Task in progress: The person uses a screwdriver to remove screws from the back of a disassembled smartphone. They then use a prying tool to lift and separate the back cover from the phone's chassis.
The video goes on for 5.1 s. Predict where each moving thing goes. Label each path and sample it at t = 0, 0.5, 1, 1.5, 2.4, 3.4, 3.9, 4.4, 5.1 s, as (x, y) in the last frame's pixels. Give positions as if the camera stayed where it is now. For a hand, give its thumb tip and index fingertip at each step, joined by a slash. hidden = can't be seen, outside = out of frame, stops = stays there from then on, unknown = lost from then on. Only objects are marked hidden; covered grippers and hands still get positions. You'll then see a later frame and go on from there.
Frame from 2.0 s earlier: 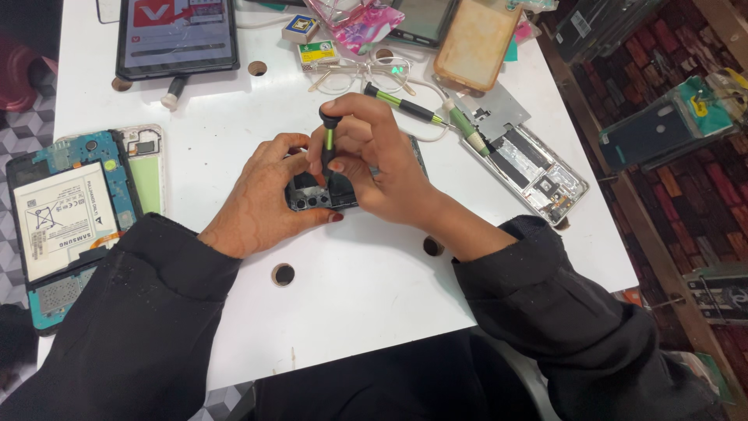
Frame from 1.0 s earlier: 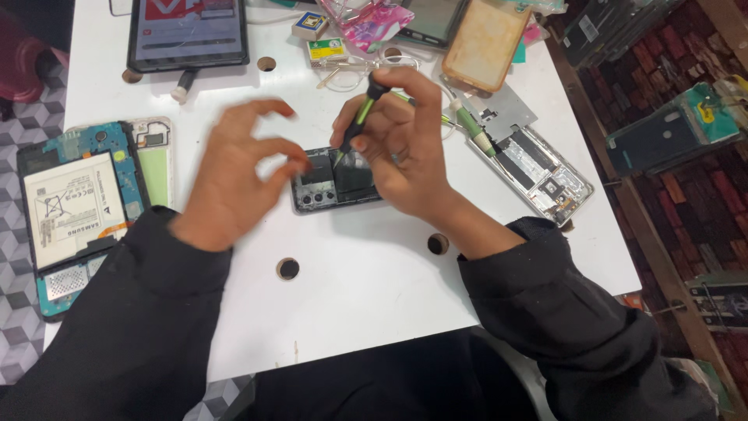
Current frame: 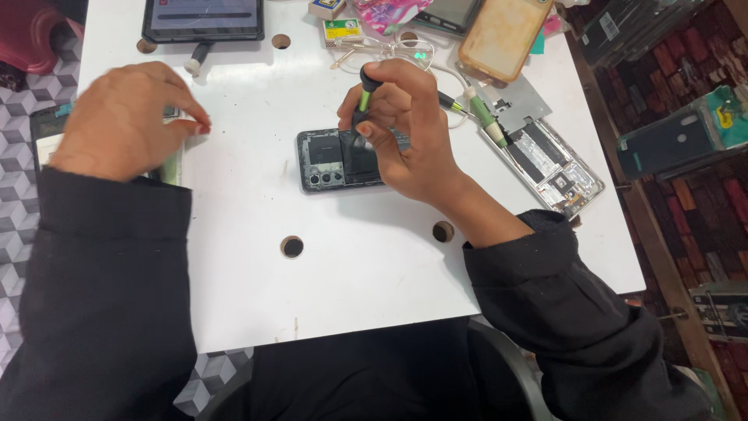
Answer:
black and green precision screwdriver: (362, 104) (363, 104) (362, 104) (360, 104) (350, 110) (375, 90) (399, 69) (366, 96) (371, 97)
black smartphone with back removed: (359, 158) (359, 158) (359, 158) (359, 158) (359, 158) (369, 165) (375, 167) (371, 174) (371, 174)
left hand: (195, 133)/(201, 128) (185, 225)/(158, 199) (201, 195)/(168, 162) (221, 134)/(192, 108) (316, 189)/(315, 118) (340, 201)/(339, 141) (338, 215)/(340, 139) (323, 177)/(313, 129) (198, 113)/(197, 115)
right hand: (362, 119)/(374, 79) (363, 118)/(376, 78) (362, 119)/(374, 79) (361, 121)/(369, 77) (341, 134)/(351, 68) (351, 126)/(396, 41) (370, 98)/(434, 8) (348, 131)/(383, 35) (351, 125)/(389, 46)

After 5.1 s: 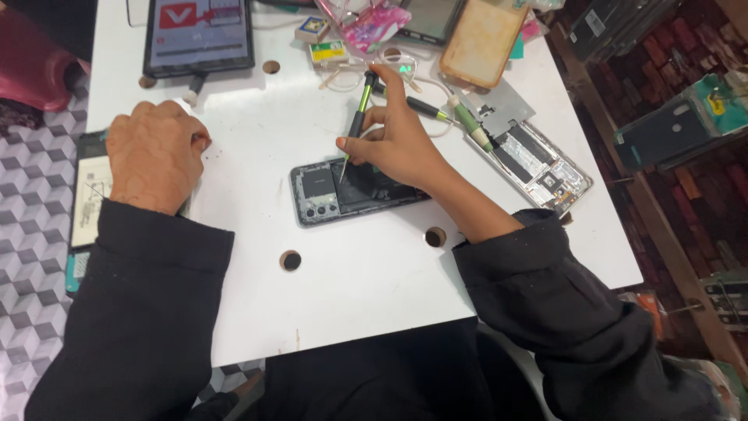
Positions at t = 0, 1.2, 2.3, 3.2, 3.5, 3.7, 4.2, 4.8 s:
black and green precision screwdriver: (360, 115) (354, 112) (356, 111) (356, 107) (349, 117) (337, 131) (341, 139) (341, 144)
left hand: (203, 141)/(202, 143) (229, 147)/(237, 138) (226, 177)/(231, 174) (260, 171)/(270, 153) (292, 152)/(294, 151) (305, 142)/(302, 148) (309, 143)/(314, 162) (312, 155)/(320, 173)
right hand: (343, 143)/(374, 67) (338, 142)/(367, 62) (340, 138)/(371, 56) (337, 133)/(371, 52) (344, 120)/(357, 61) (334, 130)/(334, 77) (316, 158)/(312, 143) (318, 160)/(318, 151)

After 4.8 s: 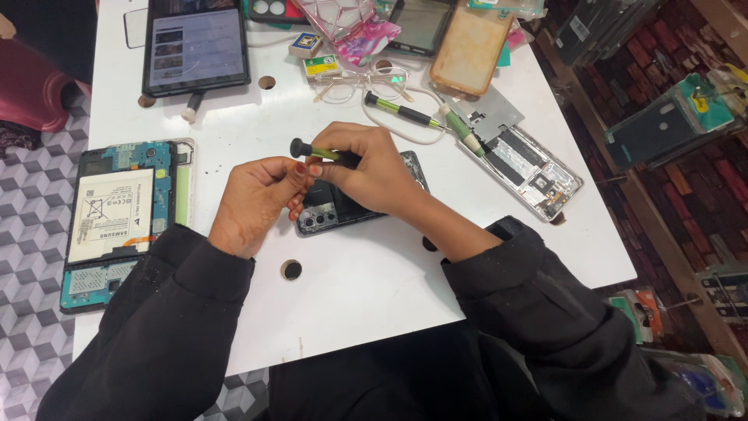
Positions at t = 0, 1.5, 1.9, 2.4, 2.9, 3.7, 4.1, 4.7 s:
black and green precision screwdriver: (334, 156) (335, 148) (325, 168) (308, 204) (324, 176) (320, 196) (320, 194) (312, 199)
left hand: (306, 166)/(315, 183) (304, 196)/(305, 177) (284, 184)/(291, 165) (274, 178)/(280, 157) (288, 196)/(291, 173) stops
right hand: (312, 172)/(312, 163) (314, 164)/(320, 144) (314, 181)/(312, 152) (314, 197)/(287, 185) (316, 187)/(305, 169) (327, 200)/(305, 199) (326, 199)/(301, 198) (312, 210)/(302, 199)

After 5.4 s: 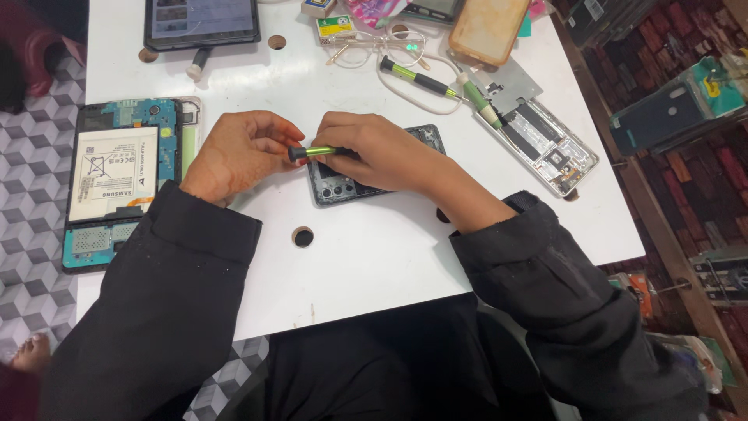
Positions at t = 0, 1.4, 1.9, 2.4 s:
black and green precision screwdriver: (327, 151) (320, 161) (319, 154) (351, 98)
right hand: (324, 164)/(312, 154) (317, 173)/(308, 161) (317, 167)/(306, 151) (327, 113)/(322, 83)

